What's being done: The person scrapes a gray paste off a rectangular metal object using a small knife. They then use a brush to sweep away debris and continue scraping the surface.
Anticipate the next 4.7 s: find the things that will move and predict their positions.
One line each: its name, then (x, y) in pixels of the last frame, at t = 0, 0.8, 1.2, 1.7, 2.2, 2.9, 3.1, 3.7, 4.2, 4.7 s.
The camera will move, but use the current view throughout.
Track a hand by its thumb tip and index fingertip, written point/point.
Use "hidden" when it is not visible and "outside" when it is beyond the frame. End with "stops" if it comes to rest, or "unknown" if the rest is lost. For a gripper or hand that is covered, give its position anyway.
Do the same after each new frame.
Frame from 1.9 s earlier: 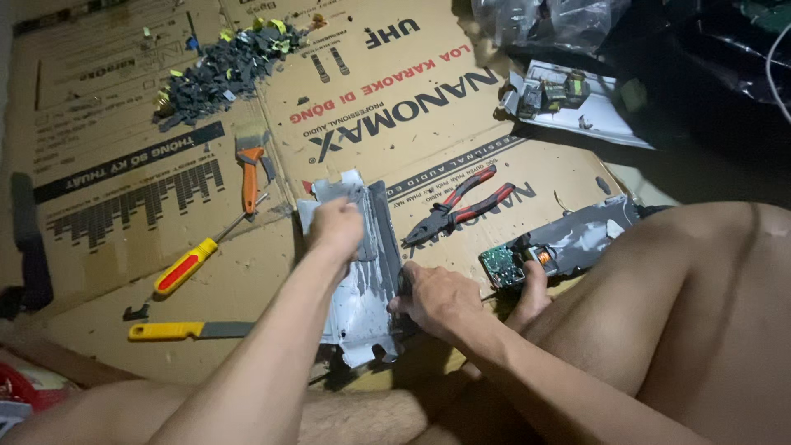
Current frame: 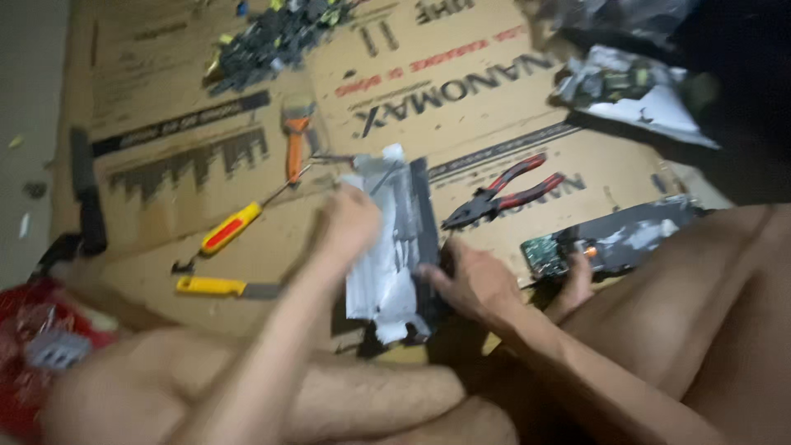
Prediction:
rectangular metal casing with gray paste: (391, 245) (392, 229) stops
left hand: (363, 212)/(356, 202) (406, 283)/(408, 257) (392, 321)/(396, 276) (409, 296)/(407, 256) (400, 325)/(401, 277) (402, 298)/(404, 261) (400, 305)/(403, 268) (404, 300)/(407, 261) (399, 321)/(403, 271) (408, 324)/(409, 274)
right hand: (426, 271)/(449, 268) (408, 265)/(420, 269) (420, 255)/(421, 265) (422, 271)/(419, 267) (419, 266)/(418, 268) (415, 279)/(415, 273) (414, 275)/(414, 267) (417, 268)/(415, 266) (421, 266)/(414, 262) (424, 272)/(413, 264)

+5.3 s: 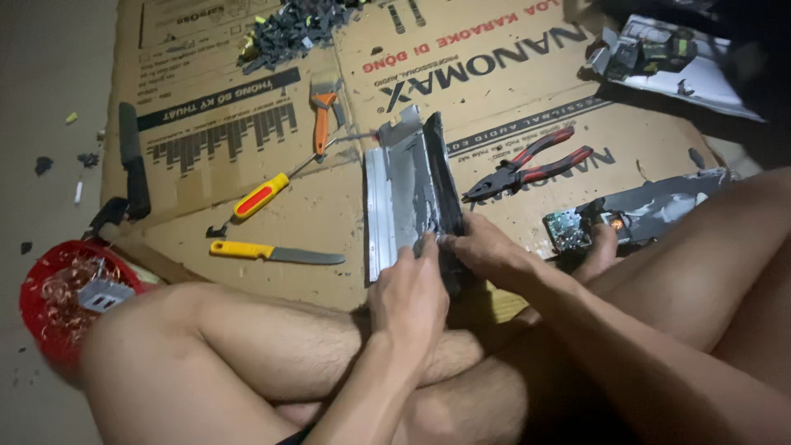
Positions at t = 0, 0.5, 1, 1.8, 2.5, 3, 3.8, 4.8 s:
left hand: (423, 276)/(429, 237) (415, 251)/(419, 218) (411, 252)/(411, 222) (412, 264)/(418, 228) (412, 253)/(414, 217) (403, 237)/(410, 211) (423, 243)/(421, 209) (406, 240)/(409, 208)

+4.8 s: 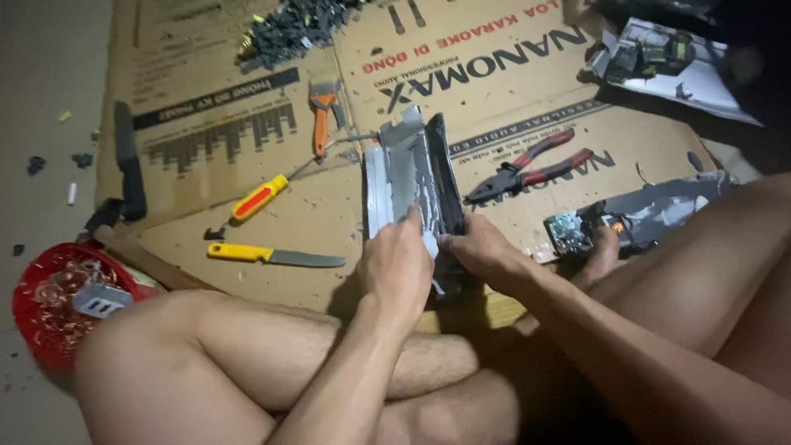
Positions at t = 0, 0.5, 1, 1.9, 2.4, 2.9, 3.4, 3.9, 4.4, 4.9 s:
rectangular metal casing with gray paste: (413, 198) (414, 191) (420, 220) (413, 205) (434, 167) (417, 191) (424, 184) (423, 196) (413, 212) (408, 208)
small yellow-handled knife: (273, 256) (273, 256) (273, 256) (273, 256) (273, 256) (273, 256) (274, 259) (277, 258) (336, 215) (346, 229)
amber-handled flathead screwdriver: hidden hidden hidden hidden (290, 226) (296, 222) (296, 216) (283, 216) (279, 203) (279, 203)
left hand: (410, 243)/(413, 211) (421, 245)/(425, 213) (419, 186)/(423, 165) (357, 205)/(362, 186) (293, 272)/(306, 254) (305, 264)/(307, 248) (290, 249)/(293, 238) (291, 258)/(288, 255) (381, 194)/(371, 214) (398, 215)/(379, 237)
right hand: (427, 244)/(437, 236) (429, 246)/(437, 238) (429, 251)/(436, 242) (436, 230)/(436, 231) (479, 219)/(488, 204) (450, 221)/(461, 224) (471, 226)/(480, 213) (457, 230)/(465, 235) (457, 242)/(463, 247) (455, 245)/(464, 245)

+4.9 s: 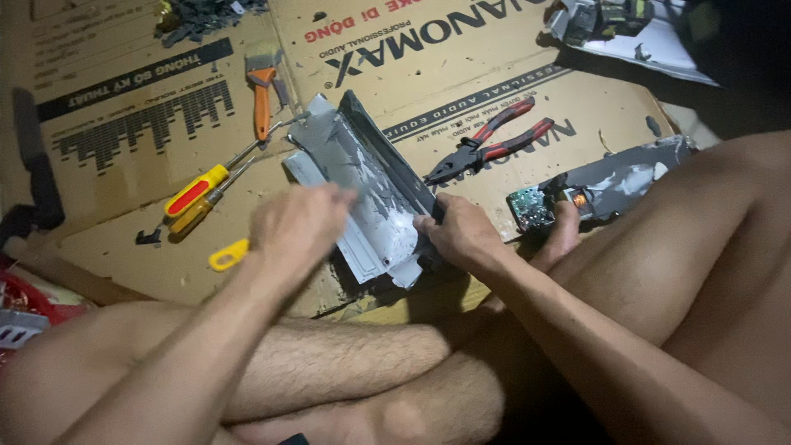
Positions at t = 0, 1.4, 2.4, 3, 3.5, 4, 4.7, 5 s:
small yellow-handled knife: (290, 222) (300, 234) (291, 229) (296, 214) (283, 195) (287, 208) (282, 187) (291, 187)
left hand: (350, 201)/(333, 226) (358, 211)/(344, 233) (354, 210)/(337, 235) (361, 199)/(338, 220) (341, 182)/(317, 207) (350, 195)/(330, 219) (341, 183)/(318, 196) (334, 191)/(323, 208)

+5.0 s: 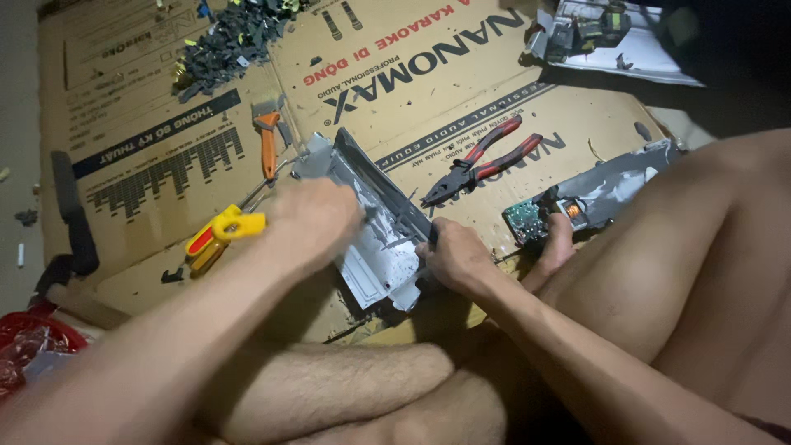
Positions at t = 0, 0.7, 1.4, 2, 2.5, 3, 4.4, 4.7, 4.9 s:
small yellow-handled knife: (297, 220) (293, 221) (296, 242) (299, 241) (294, 228) (302, 213) (289, 238) (293, 259) (293, 252)
left hand: (336, 221)/(327, 237) (341, 223)/(328, 242) (357, 226)/(334, 244) (353, 231)/(326, 251) (347, 218)/(327, 240) (341, 210)/(338, 223) (347, 223)/(326, 246) (347, 236)/(337, 258) (350, 235)/(339, 258)

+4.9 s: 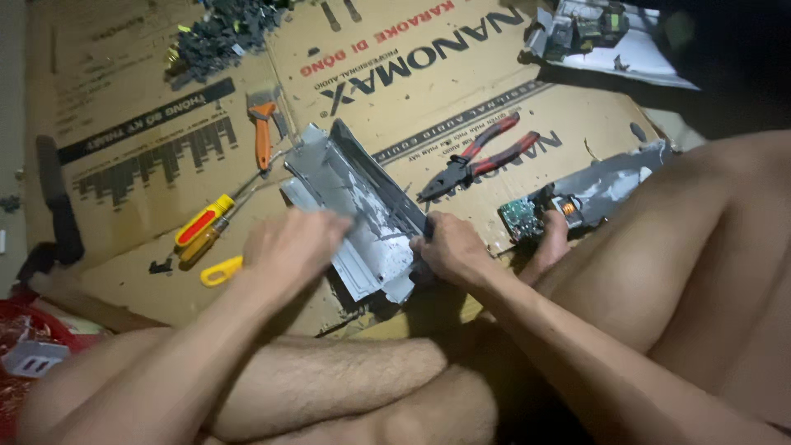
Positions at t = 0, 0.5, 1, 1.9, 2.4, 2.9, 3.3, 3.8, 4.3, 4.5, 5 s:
small yellow-handled knife: (284, 245) (280, 241) (306, 266) (295, 262) (297, 260) (284, 249) (294, 254) (280, 233) (284, 243) stops
left hand: (343, 228)/(331, 252) (336, 223)/(323, 250) (364, 239)/(348, 266) (346, 239)/(327, 257) (346, 227)/(332, 256) (341, 226)/(321, 249) (349, 230)/(330, 252) (336, 213)/(321, 239) (341, 220)/(326, 246) stops

